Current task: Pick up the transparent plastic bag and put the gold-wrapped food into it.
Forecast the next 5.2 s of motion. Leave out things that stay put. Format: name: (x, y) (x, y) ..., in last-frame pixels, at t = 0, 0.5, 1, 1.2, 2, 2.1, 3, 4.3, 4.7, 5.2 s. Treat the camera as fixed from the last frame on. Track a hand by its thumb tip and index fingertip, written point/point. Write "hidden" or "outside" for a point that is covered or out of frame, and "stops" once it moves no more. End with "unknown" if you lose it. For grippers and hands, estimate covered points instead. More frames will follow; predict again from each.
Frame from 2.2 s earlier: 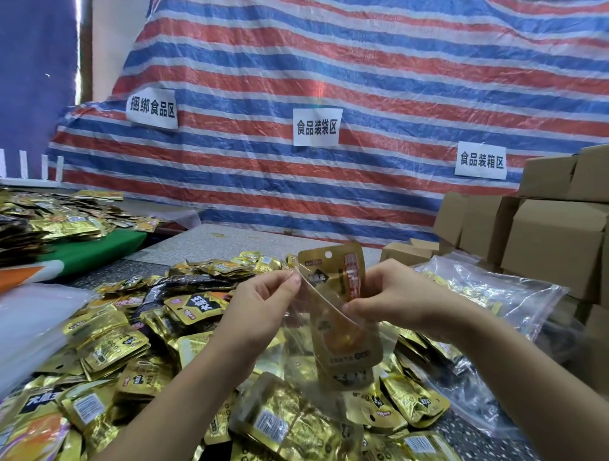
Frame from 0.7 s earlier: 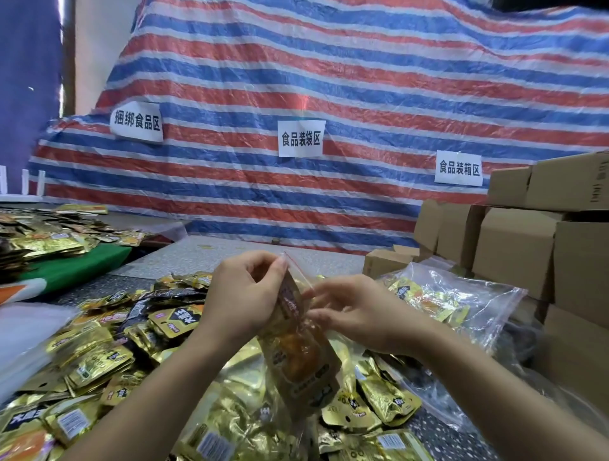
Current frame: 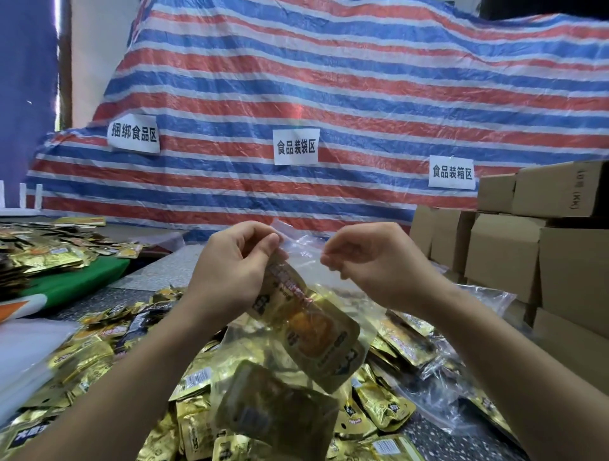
transparent zip bag: (295, 342) (305, 313) (327, 346) (322, 346) (311, 337) (313, 336) (324, 354) (325, 352) (326, 354) (321, 349)
gold snack packets with orange picture: (306, 325) (305, 326) (324, 366) (320, 365) (309, 357) (311, 358) (311, 379) (315, 373) (316, 373) (312, 373)
left hand: (276, 234)/(285, 243) (291, 210)/(289, 216) (316, 298)/(307, 297) (314, 300)/(305, 296) (304, 290)/(306, 287) (310, 295)/(304, 293) (283, 247)/(294, 257) (316, 238)/(326, 248) (318, 238)/(328, 248) (303, 234)/(309, 249)
right hand: (324, 267)/(319, 262) (327, 231)/(322, 227) (332, 257)/(324, 252) (338, 263)/(329, 260) (336, 265)/(350, 274) (340, 264)/(351, 278) (344, 283)/(348, 266) (316, 243)/(320, 252) (320, 243)/(321, 254) (329, 257)/(339, 272)

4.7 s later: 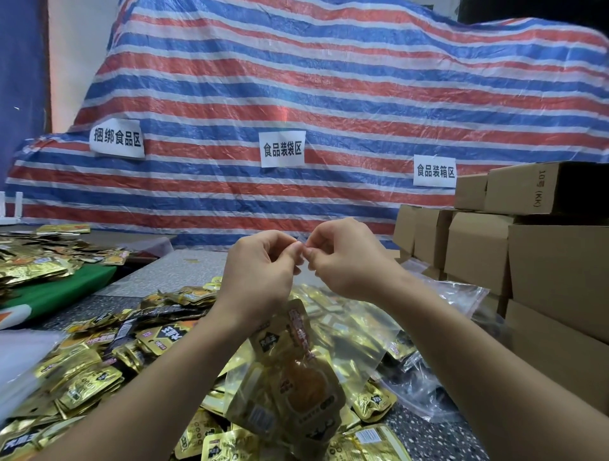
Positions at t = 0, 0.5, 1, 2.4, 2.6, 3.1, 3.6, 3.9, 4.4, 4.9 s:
transparent zip bag: (306, 352) (301, 347) (283, 343) (309, 350) (310, 339) (300, 330) (310, 334) (310, 335) (311, 335) (305, 330)
gold snack packets with orange picture: (298, 371) (293, 371) (269, 373) (300, 385) (298, 359) (295, 348) (304, 355) (305, 359) (308, 360) (296, 351)
left hand: (298, 241)/(307, 251) (283, 238)/(289, 252) (262, 232)/(269, 245) (278, 265)/(283, 272) (276, 242)/(284, 252) (289, 233)/(296, 240) (308, 237)/(314, 246) (311, 239)/(317, 247) (308, 243)/(315, 252) (286, 228)/(293, 239)
right hand: (299, 246)/(301, 257) (308, 259)/(318, 273) (333, 275)/(339, 288) (353, 274)/(360, 292) (359, 258)/(367, 276) (351, 268)/(356, 276) (321, 250)/(324, 258) (311, 248)/(321, 258) (306, 249)/(313, 257) (319, 249)/(324, 258)

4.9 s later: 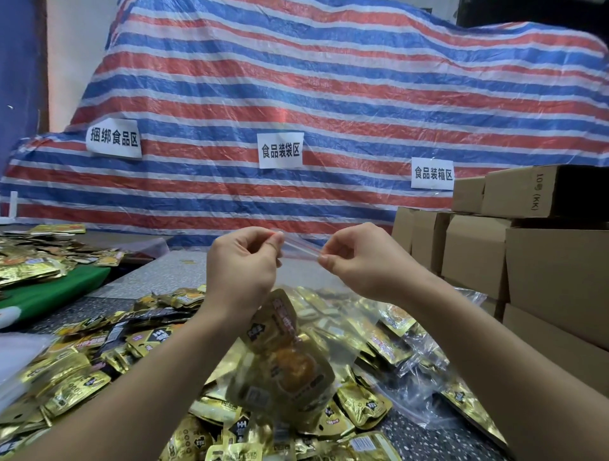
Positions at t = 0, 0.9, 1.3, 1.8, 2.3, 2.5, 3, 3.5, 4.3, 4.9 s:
transparent zip bag: (297, 335) (281, 325) (306, 320) (343, 292) (426, 303) (426, 300) (452, 338) (431, 343) (396, 339) (396, 339)
gold snack packets with orange picture: (287, 356) (262, 349) (285, 345) (340, 316) (426, 303) (427, 307) (454, 343) (430, 341) (396, 340) (396, 340)
left hand: (279, 231)/(285, 242) (252, 222)/(258, 228) (281, 218)/(288, 225) (257, 228)/(265, 235) (245, 335)/(252, 329) (249, 340)/(260, 341) (255, 344)/(266, 351) (256, 344)/(267, 351) (260, 347)/(267, 367) (263, 345)/(271, 365)
right hand: (312, 253)/(317, 262) (352, 272)/(358, 283) (344, 323)/(324, 296) (357, 301)/(341, 311) (442, 305)/(444, 306) (458, 294)/(456, 305) (473, 335)/(486, 351) (444, 306)/(452, 308) (382, 356)/(389, 374) (378, 360)/(379, 375)

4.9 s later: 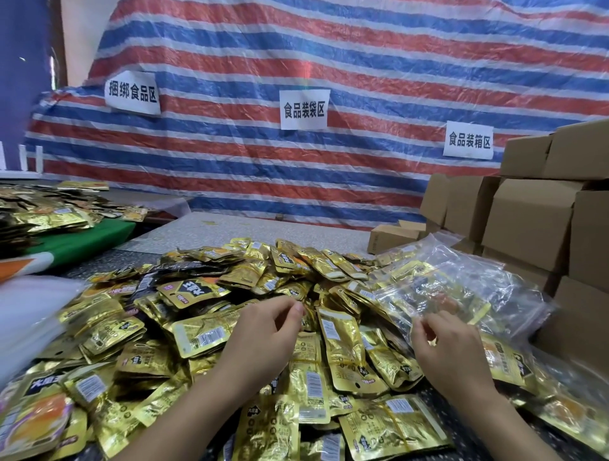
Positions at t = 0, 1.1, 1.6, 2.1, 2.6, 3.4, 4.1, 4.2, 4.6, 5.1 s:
transparent zip bag: hidden outside outside (239, 247) (260, 317) (264, 313) (273, 317) (275, 318) (299, 311) (306, 304)
left hand: (299, 302)/(307, 322) (71, 306)/(47, 316) (61, 287)/(66, 286) (237, 239)/(247, 217) (325, 345)/(339, 331) (316, 314)/(305, 339) (321, 315)/(311, 344) (317, 316)/(311, 345) (287, 294)/(287, 325) (271, 281)/(281, 307)
right hand: (416, 326)/(418, 341) (279, 247)/(280, 253) (273, 261)/(276, 274) (291, 245)/(285, 281) (334, 299)/(322, 314) (310, 332)/(311, 351) (314, 335)/(310, 352) (309, 336)/(303, 352) (347, 304)/(341, 321) (350, 319)/(361, 340)

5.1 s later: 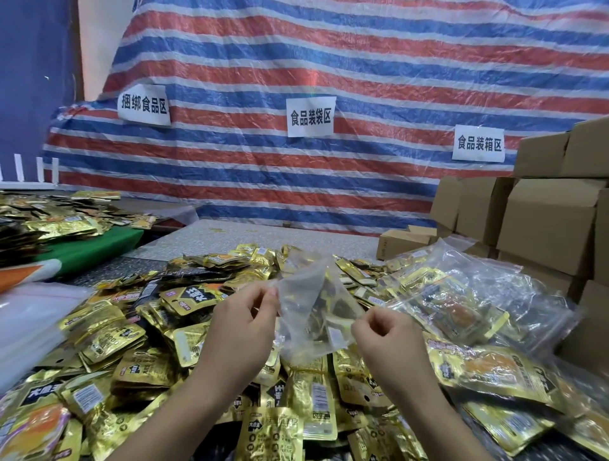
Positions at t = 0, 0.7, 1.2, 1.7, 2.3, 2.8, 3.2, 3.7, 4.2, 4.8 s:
transparent zip bag: (309, 309) (317, 327) (327, 313) (313, 308) (317, 308) (315, 312) (269, 292) (306, 319) (308, 322) (315, 341)
gold snack packet bundle with black logo: (271, 437) (271, 437) (271, 437) (271, 437) outside outside (314, 302) (375, 221) (339, 242) (331, 309)
left hand: (273, 285)/(283, 312) (307, 316)/(299, 343) (305, 351)/(307, 295) (273, 308)/(277, 313) (266, 304)/(278, 310) (270, 306)/(283, 315) (251, 282)/(265, 291) (264, 294)/(275, 304) (264, 293)/(277, 300) (273, 297)/(288, 306)
right hand: (357, 325)/(368, 347) (356, 320)/(359, 289) (379, 307)/(376, 317) (376, 303)/(354, 309) outside outside (302, 321)/(289, 317) (379, 224)/(368, 209) (338, 241)/(325, 227) (332, 313)/(331, 314)

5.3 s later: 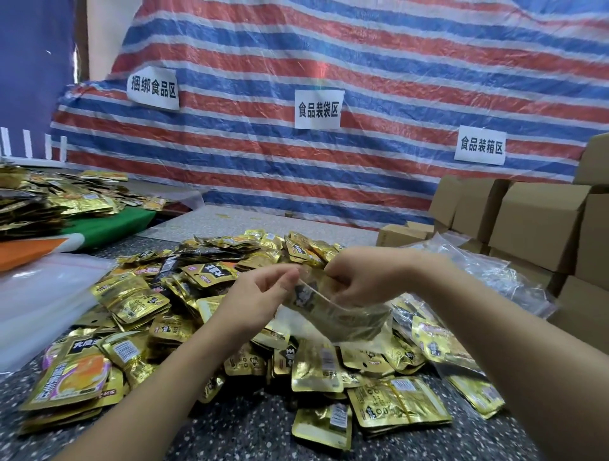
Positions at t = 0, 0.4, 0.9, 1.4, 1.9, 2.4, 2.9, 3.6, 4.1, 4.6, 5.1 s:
transparent zip bag: (333, 314) (339, 271) (325, 233) (288, 266) (285, 258) (293, 267) (300, 267) (295, 271) (297, 272) (296, 274) (319, 257)
gold snack packet bundle with black logo: (335, 306) (325, 301) (299, 296) (265, 317) (260, 314) (267, 321) (268, 323) (266, 323) (267, 323) (270, 323) (290, 317)
gold snack packet bundle with barcode: (317, 363) (317, 363) (317, 363) (317, 363) (318, 357) (340, 289) (407, 139) (347, 189) (355, 208) (349, 217) (336, 278)
left hand: (300, 270)/(309, 274) (307, 200)/(318, 212) (309, 114)/(322, 134) (256, 178)/(268, 188) (245, 161)/(258, 180) (266, 178)/(273, 189) (284, 180)/(286, 190) (282, 178)/(285, 189) (285, 173)/(292, 186) (300, 166)/(307, 181) (287, 156)/(297, 171)
right hand: (333, 294)/(340, 301) (340, 206)/(353, 229) (383, 108)/(380, 160) (348, 279)/(350, 296) (296, 352)/(326, 349) (329, 295)/(339, 300) (399, 137)/(394, 133) (332, 205)/(324, 190) (336, 220)/(329, 217) (322, 224)/(322, 222) (327, 165)/(355, 204)

